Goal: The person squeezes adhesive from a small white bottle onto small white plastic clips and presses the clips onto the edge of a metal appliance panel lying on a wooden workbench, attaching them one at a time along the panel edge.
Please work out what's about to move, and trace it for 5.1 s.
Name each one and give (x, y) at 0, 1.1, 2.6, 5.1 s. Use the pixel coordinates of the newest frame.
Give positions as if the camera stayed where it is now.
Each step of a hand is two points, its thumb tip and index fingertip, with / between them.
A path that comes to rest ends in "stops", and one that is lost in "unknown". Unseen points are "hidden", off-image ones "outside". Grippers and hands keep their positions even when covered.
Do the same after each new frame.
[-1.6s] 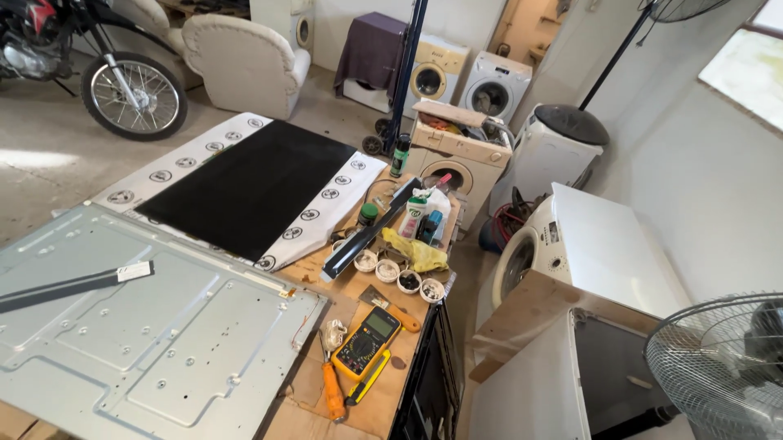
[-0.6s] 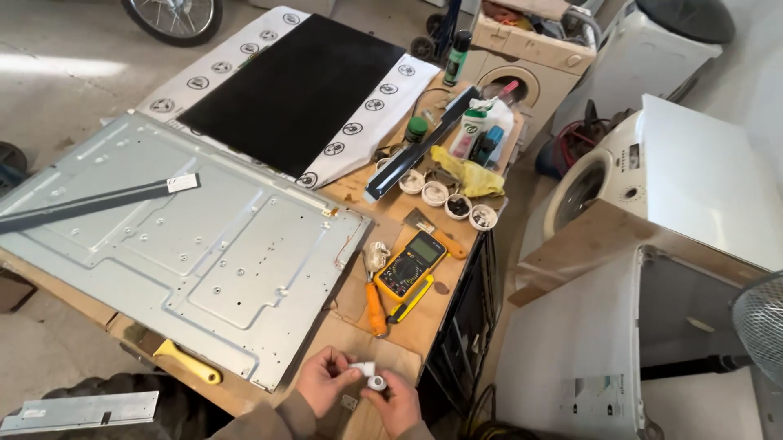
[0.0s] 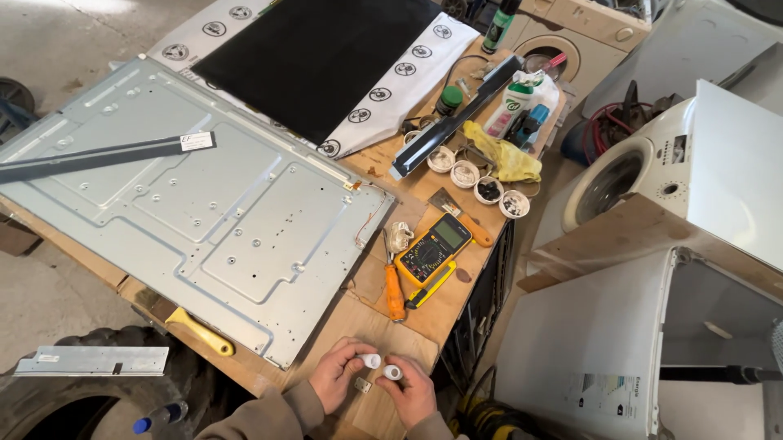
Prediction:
small white glue bottle: (393, 373) hidden (407, 386) (389, 393)
left hand: (361, 360)/(373, 352) (402, 387)/(399, 377) (401, 399)/(406, 376) (389, 370)/(396, 376)
right hand: (377, 382)/(389, 359) (398, 389)/(403, 380) (393, 398)/(400, 380) unknown

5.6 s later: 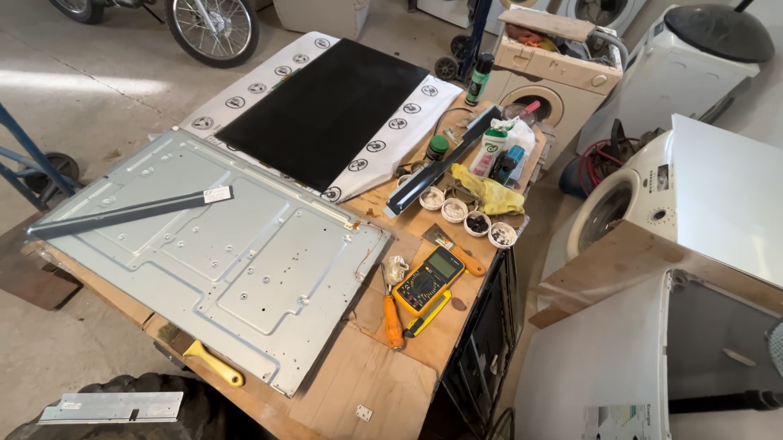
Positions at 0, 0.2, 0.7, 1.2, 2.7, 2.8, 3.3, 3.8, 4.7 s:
small white glue bottle: hidden hidden hidden hidden (402, 394) (404, 396) (404, 414) (415, 422) outside
white conical bottle cap: hidden hidden (373, 370) hidden (371, 376) (373, 376) (365, 387) stops

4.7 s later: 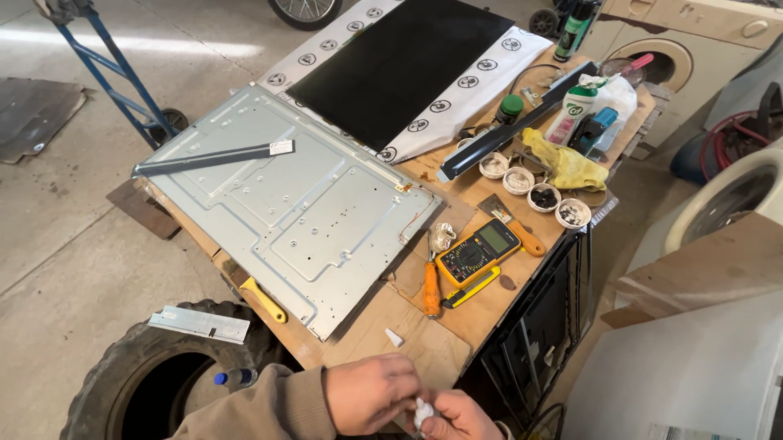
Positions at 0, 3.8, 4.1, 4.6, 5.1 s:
small white glue bottle: (423, 414) hidden (342, 418) (338, 400) hidden
left hand: (397, 414)/(419, 408) (355, 424)/(348, 423) (332, 424)/(342, 417) (345, 407)/(345, 399) (373, 375)/(376, 372)
right hand: (428, 423)/(416, 423) (401, 406)/(404, 417) (409, 340)/(416, 341) (496, 277)/(508, 271) (520, 237)/(519, 214)

